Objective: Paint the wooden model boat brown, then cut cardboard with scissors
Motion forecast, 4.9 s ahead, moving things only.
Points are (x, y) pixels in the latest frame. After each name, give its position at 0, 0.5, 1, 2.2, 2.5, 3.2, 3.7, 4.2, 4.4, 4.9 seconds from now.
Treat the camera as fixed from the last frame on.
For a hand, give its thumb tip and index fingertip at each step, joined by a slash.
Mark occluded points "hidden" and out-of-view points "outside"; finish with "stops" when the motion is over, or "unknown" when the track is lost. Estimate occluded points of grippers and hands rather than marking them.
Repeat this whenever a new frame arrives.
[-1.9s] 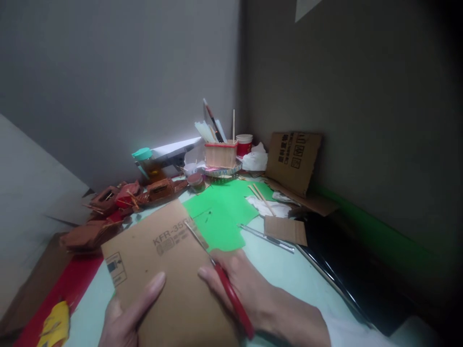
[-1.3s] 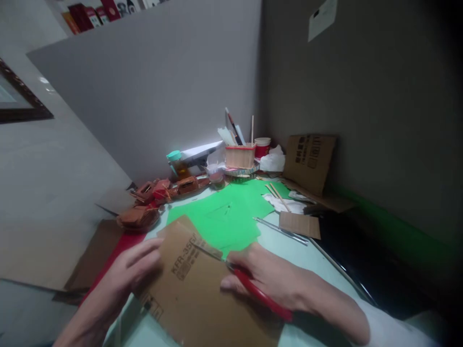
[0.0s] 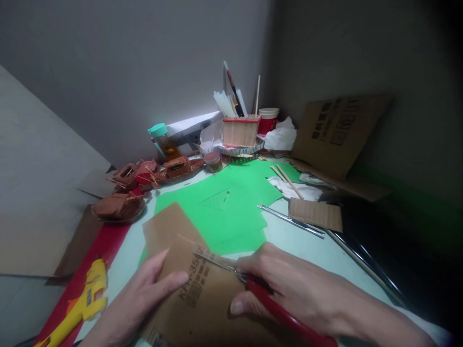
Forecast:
red-handled scissors: (247, 281) (251, 290) (250, 290) (248, 286) (249, 298) (245, 307) (244, 304) (242, 297) (241, 306) (240, 304)
cardboard sheet printed KFR-35 on one side: (197, 307) (201, 311) (202, 318) (208, 320) (207, 327) (209, 344) outside (212, 343) outside outside
left hand: (194, 268)/(201, 250) (197, 272)/(202, 253) (202, 281)/(208, 261) (206, 278)/(211, 262) (211, 296)/(216, 269) (215, 303)/(225, 287) (217, 309)/(226, 286) (214, 301)/(225, 279) (218, 315)/(228, 285) (223, 314)/(228, 301)
right hand: (228, 310)/(255, 306) (235, 307)/(239, 280) (223, 338)/(240, 285) (220, 314)/(237, 291) outside/(228, 289) outside/(230, 300) outside/(222, 293) (209, 342)/(233, 296) outside/(224, 294) outside/(231, 296)

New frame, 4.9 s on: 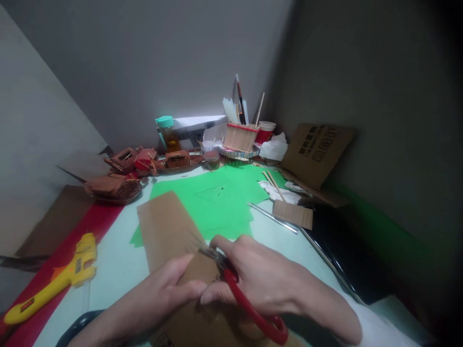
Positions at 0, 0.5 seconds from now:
left hand: (212, 278)/(215, 273) (212, 274)/(218, 264)
right hand: (201, 303)/(218, 269) (199, 289)/(223, 275)

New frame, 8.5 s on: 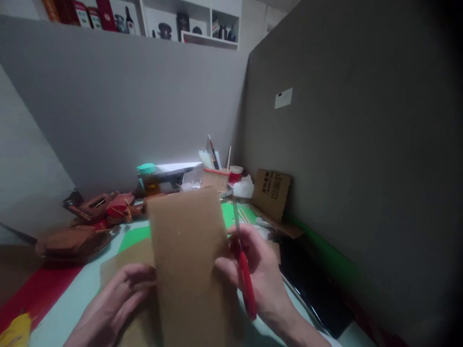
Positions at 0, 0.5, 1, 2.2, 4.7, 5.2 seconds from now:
red-handled scissors: (242, 258) (215, 262) (194, 292) (199, 296) (201, 294) (202, 295)
cardboard sheet printed KFR-35 on one side: (192, 270) (146, 290) (135, 289) (139, 290) hidden hidden
left hand: (141, 282)/(143, 267) (141, 285)/(131, 273) (130, 285)/(122, 278) (148, 283)/(135, 268) unknown
right hand: (215, 257)/(225, 239) (201, 265)/(202, 266) (186, 324)/(182, 294) (186, 295)/(192, 313) (170, 329)/(184, 307) (185, 306)/(202, 305)

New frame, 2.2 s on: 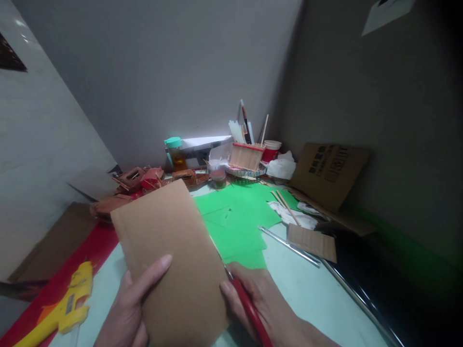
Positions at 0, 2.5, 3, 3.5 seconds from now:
red-handled scissors: (234, 283) (243, 289) (241, 286) (236, 283)
cardboard sheet printed KFR-35 on one side: (172, 265) hidden hidden (183, 268)
right hand: (221, 281)/(227, 298) (210, 330)/(221, 298) (222, 296)/(240, 298) (222, 294)/(240, 301)

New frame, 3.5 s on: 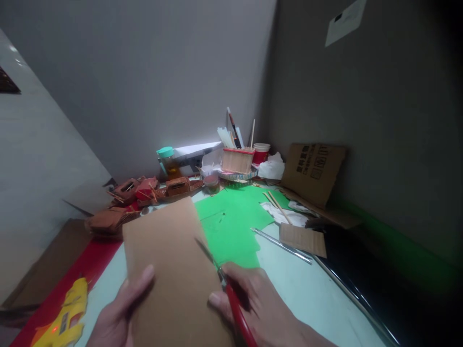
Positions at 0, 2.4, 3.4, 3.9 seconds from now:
red-handled scissors: (226, 285) (226, 303) (227, 294) (224, 302)
cardboard sheet printed KFR-35 on one side: (176, 275) (173, 282) hidden (170, 286)
left hand: (173, 277)/(173, 257) (170, 273)/(165, 252) unknown
right hand: (212, 297)/(231, 302) (202, 334)/(218, 323) (201, 319)/(215, 314) (198, 343)/(218, 322)

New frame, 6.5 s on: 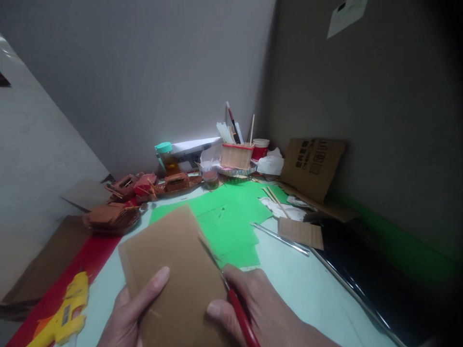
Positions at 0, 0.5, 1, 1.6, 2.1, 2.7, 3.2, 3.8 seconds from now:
red-handled scissors: (229, 290) (229, 287) (229, 279) (227, 312) (225, 312) (221, 309) stops
cardboard sheet printed KFR-35 on one side: (177, 281) (179, 283) (181, 287) (163, 329) (172, 311) (170, 303) (177, 312) (174, 320)
left hand: (181, 277)/(166, 252) (175, 264)/(169, 253) (172, 267)/(171, 250) (158, 243)/(160, 254) (180, 255)/(165, 266) (177, 258)/(179, 253) (185, 261)/(180, 268) (183, 263)/(183, 266)
right hand: (206, 306)/(218, 307) (205, 307)/(217, 302) (205, 283)/(228, 301) (213, 327)/(231, 337) outside/(214, 336) (202, 345)/(223, 336) outside/(215, 340) outside

